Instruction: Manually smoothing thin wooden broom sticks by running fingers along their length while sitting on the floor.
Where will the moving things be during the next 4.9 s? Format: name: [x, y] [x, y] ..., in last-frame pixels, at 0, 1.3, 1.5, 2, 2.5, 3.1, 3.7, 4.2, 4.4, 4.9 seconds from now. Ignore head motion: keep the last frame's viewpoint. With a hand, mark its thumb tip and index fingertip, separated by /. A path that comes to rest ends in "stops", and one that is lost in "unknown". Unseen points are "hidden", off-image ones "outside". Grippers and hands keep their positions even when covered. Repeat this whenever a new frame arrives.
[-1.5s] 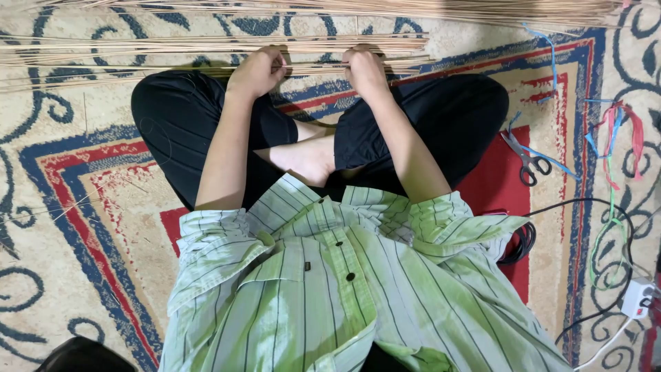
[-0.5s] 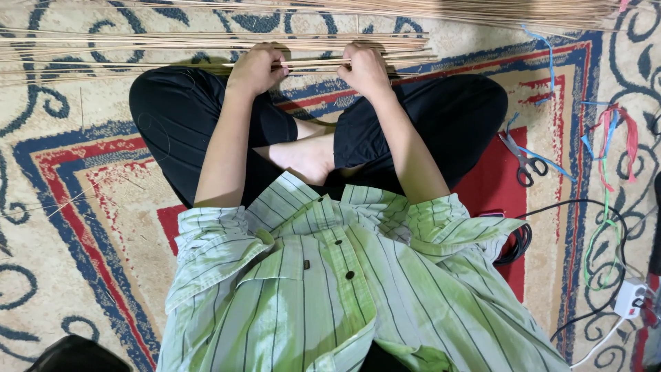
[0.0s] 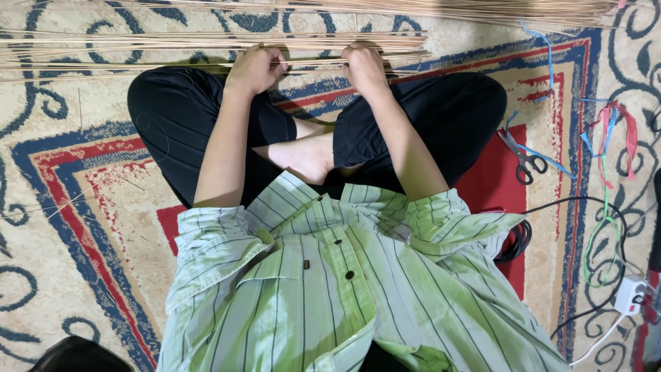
small bunch of thin broom sticks: [217, 68] [221, 65] [224, 65] [223, 67] [217, 55] [179, 286] stops
single long thin broom stick: hidden hidden hidden hidden hidden hidden hidden outside outside [384, 95]
left hand: [284, 66]/[282, 66] [281, 70]/[279, 58] [277, 70]/[273, 63] [276, 75]/[278, 68] [271, 66]/[283, 68] [279, 27]/[281, 20] [287, 14]/[288, 8] [278, 0]/[279, 4] outside [186, 94]/[155, 114]
right hand: [342, 68]/[342, 59] [345, 68]/[345, 62] [342, 71]/[345, 63] [342, 75]/[344, 68] [353, 70]/[344, 68] [384, 13]/[373, 19] [382, 15]/[377, 14] outside outside [532, 102]/[548, 112]

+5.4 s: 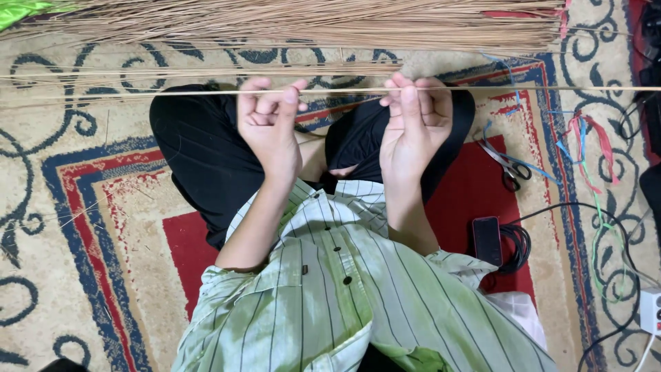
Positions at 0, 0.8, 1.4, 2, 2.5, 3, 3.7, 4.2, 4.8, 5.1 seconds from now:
single long thin broom stick: [356, 90] [330, 99] [259, 93] [214, 81] [204, 87] [206, 91] [207, 94] [207, 93] [197, 95] [195, 95]
left hand: [291, 89]/[267, 80] [294, 97]/[284, 96] [284, 87]/[272, 81] [218, 78]/[212, 72] [278, 85]/[267, 80] [280, 85]/[270, 82] [282, 85]/[271, 84] [281, 84]/[270, 82] [277, 82]/[267, 81] [275, 80]/[265, 80]
right hand: [412, 89]/[422, 84] [408, 86]/[410, 92] [381, 82]/[383, 85] [411, 80]/[408, 79] [369, 97]/[373, 84] [393, 92]/[379, 82] [386, 89]/[378, 86] [374, 96]/[370, 96] [338, 124]/[343, 131] [348, 135]/[353, 141]

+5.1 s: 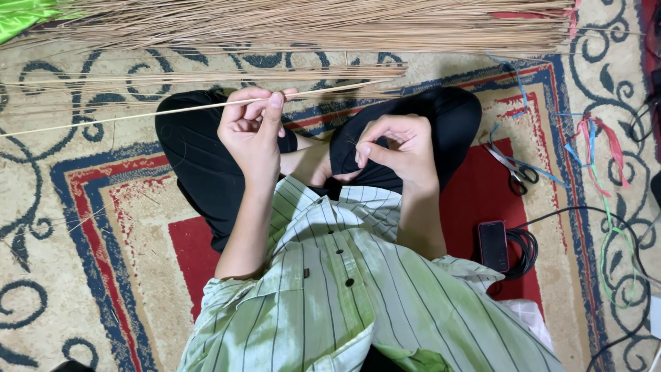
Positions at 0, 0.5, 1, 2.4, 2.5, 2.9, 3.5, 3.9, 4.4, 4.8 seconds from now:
single long thin broom stick: [198, 107] [197, 109] [211, 111] [212, 112] [211, 111] [210, 107] [217, 109] [226, 104] [225, 114] [224, 124]
left hand: [279, 92]/[269, 91] [284, 93]/[273, 93] [311, 101]/[300, 99] [305, 103]/[295, 101] [308, 102]/[297, 99] [332, 116]/[314, 96] [321, 113]/[310, 94] [301, 107]/[289, 91] [332, 123]/[330, 106] [332, 121]/[336, 119]
right hand: [354, 147]/[358, 152] [393, 119]/[387, 140] [385, 98]/[375, 98] [362, 123]/[353, 106] [380, 109]/[372, 92] [377, 107]/[369, 103] [394, 101]/[385, 100] [415, 95]/[405, 93] [416, 94]/[405, 95] [409, 98]/[399, 100]

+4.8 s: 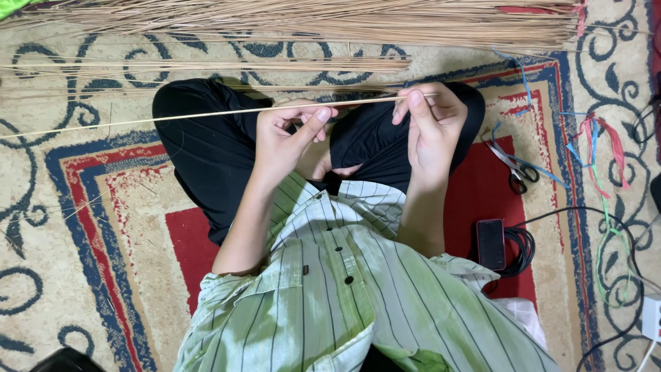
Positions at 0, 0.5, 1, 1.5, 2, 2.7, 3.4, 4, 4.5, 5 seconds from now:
single long thin broom stick: [221, 113] [228, 104] [224, 96] [221, 94] [219, 96] [215, 103] [210, 99] [197, 99] [201, 101] [207, 99]
left hand: [333, 113]/[337, 111] [318, 108]/[315, 93] [297, 96]/[306, 91] [289, 94]/[299, 88] [293, 97]/[302, 88] [301, 101]/[308, 92] [295, 94]/[304, 85] [284, 88]/[292, 78] [292, 91]/[298, 83] [295, 94]/[297, 94]
right hand: [413, 91]/[402, 93] [429, 90]/[417, 92] [409, 96]/[403, 92] [385, 102]/[387, 97] [400, 97]/[398, 93] [377, 101]/[396, 63] [378, 99]/[380, 92] [406, 88]/[407, 97] [401, 92]/[396, 78] [408, 89]/[402, 82]

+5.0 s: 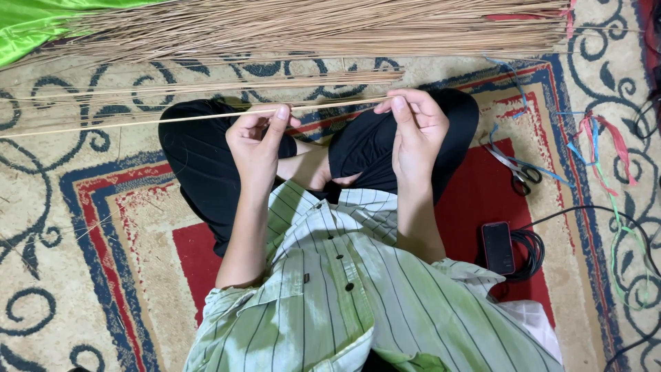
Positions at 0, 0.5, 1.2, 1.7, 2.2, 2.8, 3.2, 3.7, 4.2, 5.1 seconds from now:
single long thin broom stick: [207, 117] [241, 111] [285, 109] [311, 100] [318, 97] [326, 95] [349, 109] [387, 108] [413, 102] [436, 111]
left hand: [289, 108]/[291, 108] [281, 104]/[285, 101] [288, 106]/[294, 102] [274, 103]/[281, 97] [266, 100]/[274, 90] [245, 100]/[254, 94] [317, 113]/[323, 104] [311, 109]/[316, 107] [279, 99]/[287, 93] [278, 102]/[287, 91]
right hand: [396, 98]/[390, 91] [404, 97]/[401, 95] [401, 96]/[404, 99] [433, 89]/[431, 88] [424, 90]/[424, 86] [446, 90]/[450, 89] [376, 101]/[390, 103] [393, 101]/[409, 106] [422, 95]/[432, 103] [409, 100]/[421, 101]

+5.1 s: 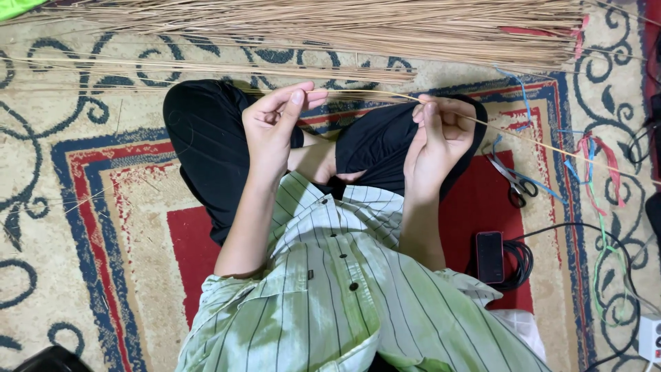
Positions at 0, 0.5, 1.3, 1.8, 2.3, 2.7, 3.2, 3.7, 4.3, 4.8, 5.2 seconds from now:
single long thin broom stick: [460, 116] [454, 116] [409, 83] [404, 92] [393, 99] [355, 85] [356, 106] [348, 99] [343, 97] [350, 111] [332, 107]
left hand: [301, 90]/[311, 80] [288, 87]/[303, 80] [235, 68]/[249, 64] [332, 85]/[341, 80] [321, 89]/[332, 80] [213, 75]/[228, 77] [322, 97]/[331, 88] [286, 94]/[297, 85] [259, 92]/[264, 80] [327, 110]/[334, 101] [310, 105]/[317, 98]
right hand: [431, 103]/[443, 104] [428, 105]/[438, 112] [468, 86]/[472, 78] [424, 91]/[433, 90] [412, 100]/[415, 98] [441, 90]/[452, 92] [399, 106]/[411, 110] [406, 102]/[412, 101] [455, 95]/[458, 92] [398, 106]/[401, 107] [417, 102]/[426, 101]

